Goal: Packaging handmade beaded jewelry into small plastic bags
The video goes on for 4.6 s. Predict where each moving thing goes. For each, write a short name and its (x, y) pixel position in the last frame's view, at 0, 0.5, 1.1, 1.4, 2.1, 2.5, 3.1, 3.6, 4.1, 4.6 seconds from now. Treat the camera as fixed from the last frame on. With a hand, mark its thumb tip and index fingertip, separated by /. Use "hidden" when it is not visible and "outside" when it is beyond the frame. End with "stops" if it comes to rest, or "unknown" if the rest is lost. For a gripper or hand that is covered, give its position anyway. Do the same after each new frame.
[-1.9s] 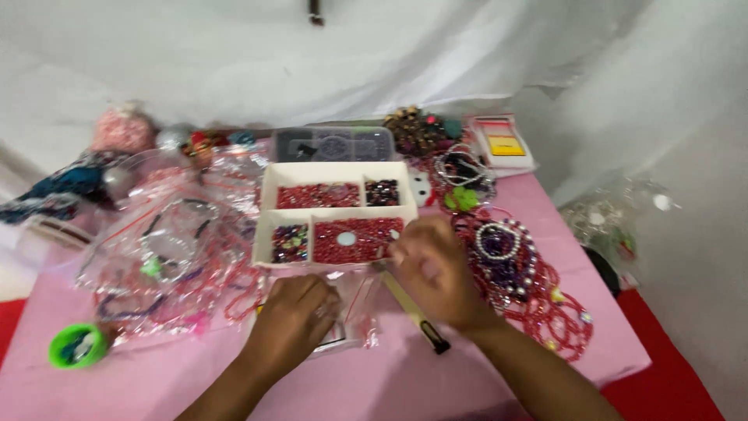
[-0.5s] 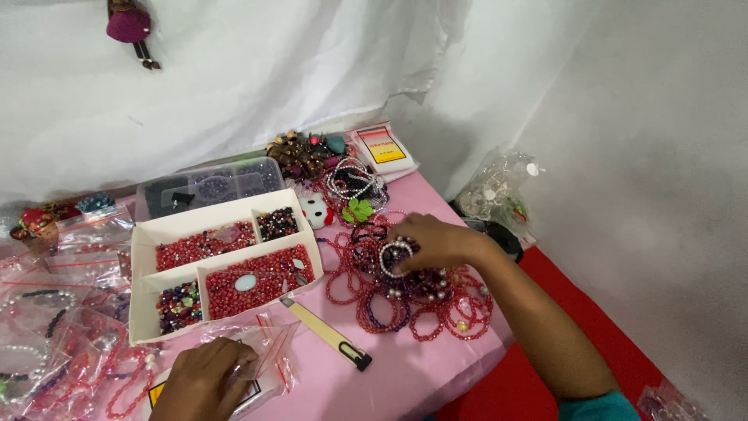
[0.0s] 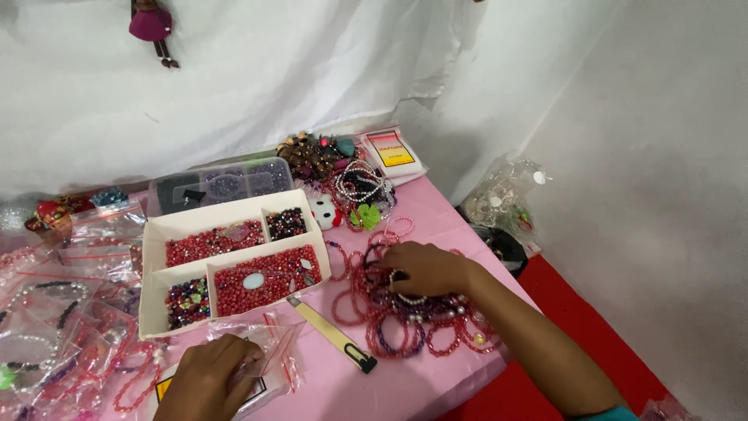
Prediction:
pink bead bracelet: (400, 228) (389, 214) (379, 220) (295, 295) (251, 328) (253, 335) (279, 297) (275, 293) (275, 296) (281, 295)
small clear zip bag: (264, 349) (264, 345) (266, 344) (264, 350) (252, 376) (252, 376) (262, 359) (258, 358) (252, 356) (241, 334)
left hand: (259, 369)/(256, 358) (255, 368)/(256, 356) (264, 361)/(265, 340) (265, 377)/(258, 322) (244, 359)/(248, 330) (251, 363)/(247, 340) outside/(280, 337) (258, 359)/(260, 359) (256, 354)/(254, 354) (238, 339)/(242, 326)
right hand: (388, 289)/(374, 266) (393, 232)/(388, 223) (386, 203)/(383, 204) (315, 273)/(306, 274) (275, 302)/(264, 308) (269, 315)/(262, 319) (294, 286)/(266, 288) (292, 284)/(277, 288) (291, 283)/(264, 284) (282, 288)/(269, 292)

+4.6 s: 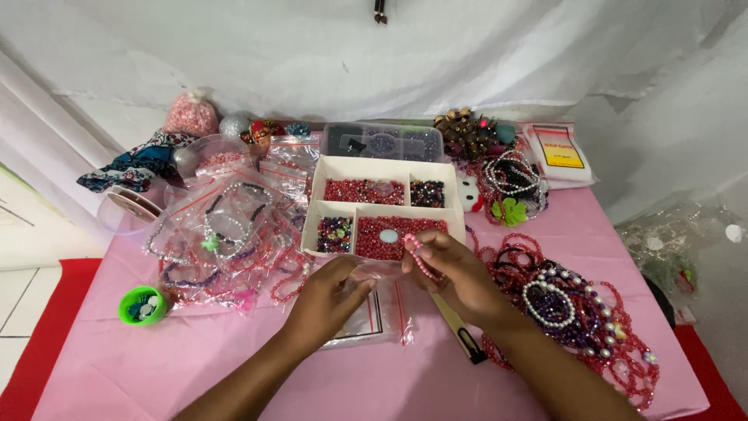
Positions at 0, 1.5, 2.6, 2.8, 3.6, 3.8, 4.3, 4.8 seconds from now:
pink bead bracelet: (422, 257) (401, 277) (393, 285) (391, 289) (394, 305) (393, 294) (389, 293) (386, 291)
small clear zip bag: (376, 278) (374, 285) (368, 301) (369, 305) (379, 310) (371, 305) (369, 307) (365, 307)
left hand: (373, 281)/(376, 271) (374, 294)/(368, 290) (375, 297)/(379, 291) (374, 292)/(379, 288) (375, 292)/(383, 298) (370, 282)/(381, 284) (368, 282)/(371, 289) (376, 298)/(381, 279)
right hand: (422, 252)/(409, 251) (405, 265)/(392, 255) (393, 286)/(397, 266) (398, 278)/(387, 273) (390, 286)/(383, 279) (394, 276)/(390, 268) (393, 282)/(389, 279) (392, 284)/(385, 277)

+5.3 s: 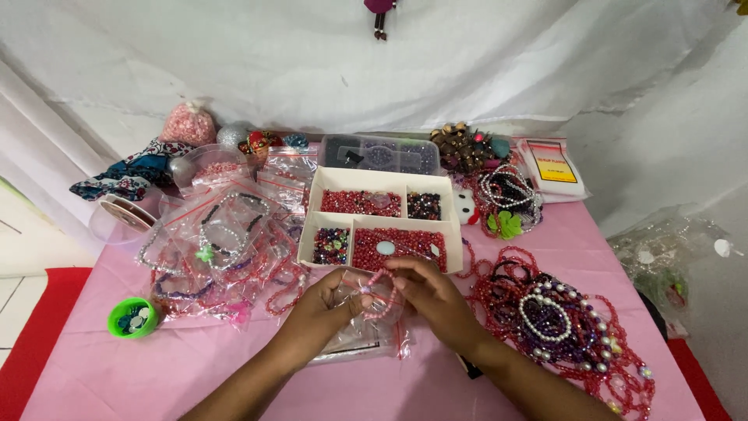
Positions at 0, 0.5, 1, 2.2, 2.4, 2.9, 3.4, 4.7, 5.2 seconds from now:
pink bead bracelet: (378, 295) (383, 292) (376, 318) (381, 353) (379, 364) (380, 375) (386, 353) (381, 334) (351, 281)
small clear zip bag: (362, 313) (369, 321) (372, 326) (376, 326) (375, 340) (376, 354) (380, 327) (377, 316) (354, 257)
left hand: (372, 298)/(375, 286) (375, 304)/(379, 286) (374, 306)/(383, 287) (361, 291)/(356, 294) (369, 299)/(360, 308) (376, 310)/(370, 314) (366, 297)/(363, 299) (354, 282)/(350, 277) (335, 265)/(343, 267)
right hand: (399, 282)/(386, 265) (395, 291)/(385, 267) (388, 301)/(373, 296) (395, 291)/(393, 286) (382, 303)/(379, 302) (380, 313)/(383, 317) (388, 301)/(389, 304) (407, 278)/(406, 278) (431, 261)/(420, 257)

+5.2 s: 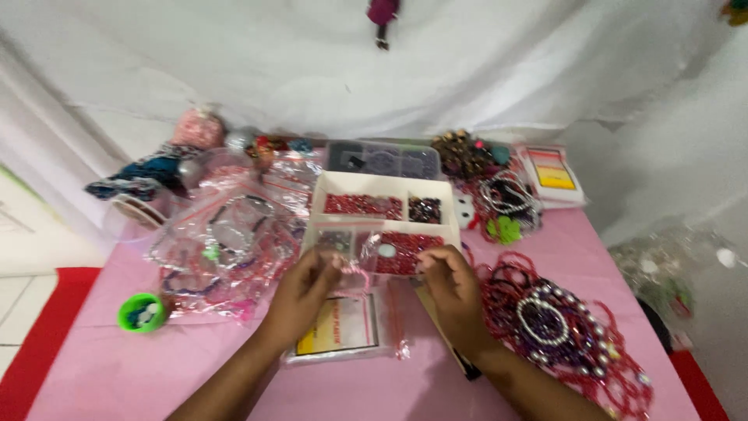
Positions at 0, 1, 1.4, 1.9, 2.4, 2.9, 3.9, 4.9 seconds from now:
pink bead bracelet: (352, 281) hidden hidden (203, 266) stops
small clear zip bag: (355, 257) (220, 240) stops
small clear zip bag: hidden hidden hidden hidden hidden hidden (384, 310) (401, 304)
left hand: (336, 264)/(345, 267) (244, 223)/(237, 197) (261, 230)/(257, 202) (381, 365)/(391, 299) (371, 350)/(378, 284) (369, 348)/(377, 283) (367, 353)/(372, 288) (377, 329)/(378, 264)
right hand: (430, 261)/(419, 258) (424, 265)/(415, 268) (415, 275)/(405, 273) (396, 288)/(391, 295) (396, 302)/(402, 302) (398, 287)/(402, 298) (393, 298)/(394, 309) (412, 278)/(405, 280)

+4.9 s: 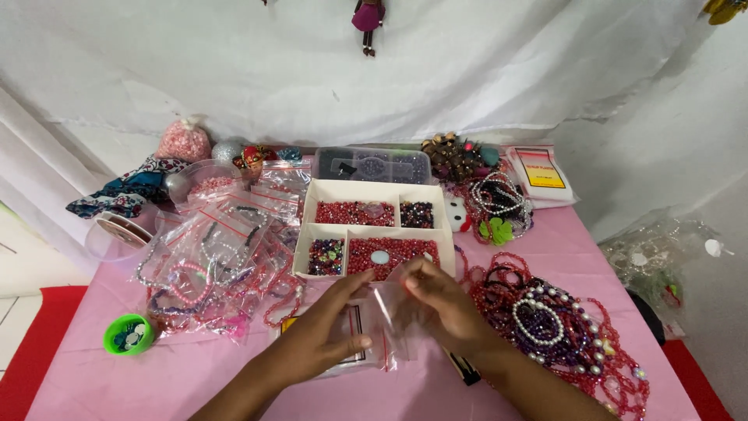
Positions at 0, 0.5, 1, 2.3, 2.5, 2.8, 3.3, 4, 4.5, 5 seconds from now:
small clear zip bag: (395, 313) (358, 314) (369, 309) (354, 305) (355, 303) (357, 301) (367, 291) (380, 282) (372, 283) (366, 300)
left hand: (371, 341)/(370, 273) (338, 285)/(330, 276) (376, 339)/(374, 326) (370, 328)/(373, 330) (368, 326)/(369, 328) (363, 320)/(367, 317) (346, 304)/(357, 296) (353, 306)/(360, 294) (337, 302)/(345, 299) (341, 293)/(347, 283)
right hand: (405, 286)/(398, 288) (402, 285)/(402, 290) (383, 313)/(393, 321) (369, 334)/(365, 293) (371, 333)/(365, 294) (373, 327)/(372, 290) (386, 308)/(390, 310) unknown

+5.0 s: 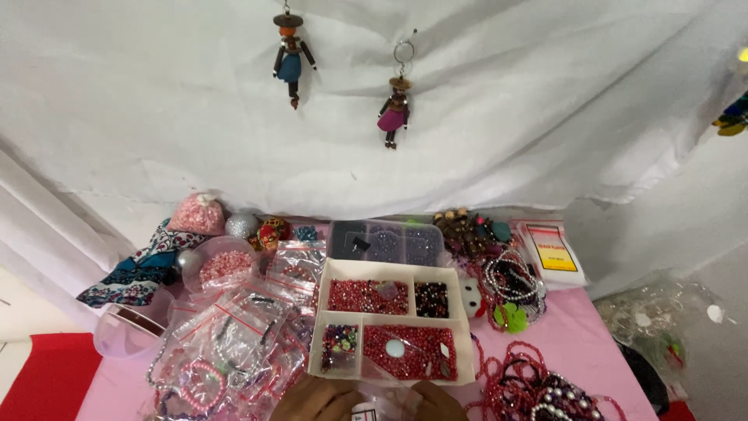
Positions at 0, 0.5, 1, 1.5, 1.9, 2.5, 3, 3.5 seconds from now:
small clear zip bag: (380, 400) outside stops
bunch of purple and white bead bracelets: (559, 408) (559, 408) (559, 408) (541, 417) (594, 386) (561, 412) stops
large pearl and dark bead strand: outside outside outside (561, 389) (603, 402) (600, 414) (601, 407) (623, 397)
left hand: (357, 405)/(363, 393) outside/(398, 407) outside/(367, 408) (367, 416)/(371, 413) stops
right hand: (400, 391)/(390, 396) outside/(381, 394) outside/(480, 409) outside/(557, 390) (615, 402)/(603, 360) (617, 401)/(607, 381) (596, 391)/(597, 395) (649, 386)/(639, 388)

